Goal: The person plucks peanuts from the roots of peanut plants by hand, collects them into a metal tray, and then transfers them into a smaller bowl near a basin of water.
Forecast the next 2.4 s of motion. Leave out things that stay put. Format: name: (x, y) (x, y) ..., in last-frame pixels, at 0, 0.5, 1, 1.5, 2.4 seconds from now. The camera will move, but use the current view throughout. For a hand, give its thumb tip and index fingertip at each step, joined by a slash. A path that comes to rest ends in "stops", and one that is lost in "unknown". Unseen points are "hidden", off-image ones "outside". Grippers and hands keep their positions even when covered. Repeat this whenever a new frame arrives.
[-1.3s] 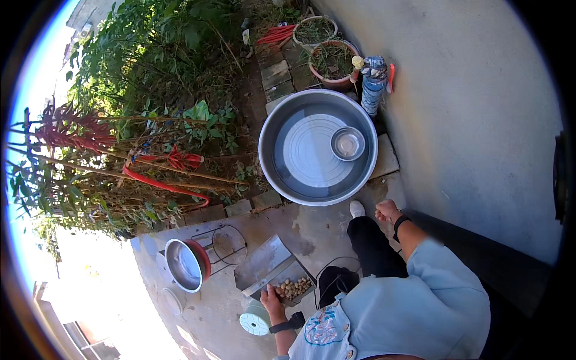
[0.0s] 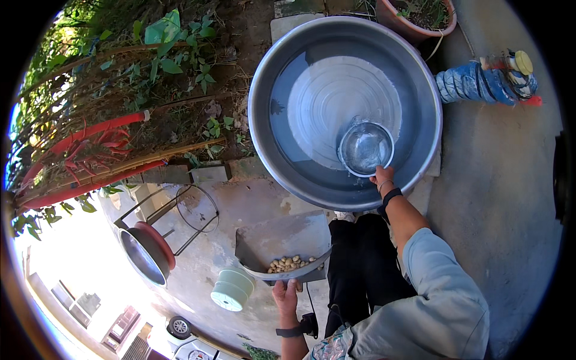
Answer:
gray metal scoop tray: (283, 247) (282, 285) outside outside outside
small steel bowl: (366, 149) (372, 189) (362, 241) (361, 260) (376, 266)
pile of peanuts: (290, 264) (273, 318) outside outside (372, 235)
left hand: (293, 279)/(293, 284) (299, 313)/(295, 315) outside outside outside
right hand: (377, 166)/(380, 166) (389, 202)/(389, 198) (383, 234)/(383, 230) (381, 249)/(380, 242) (389, 251)/(385, 249)

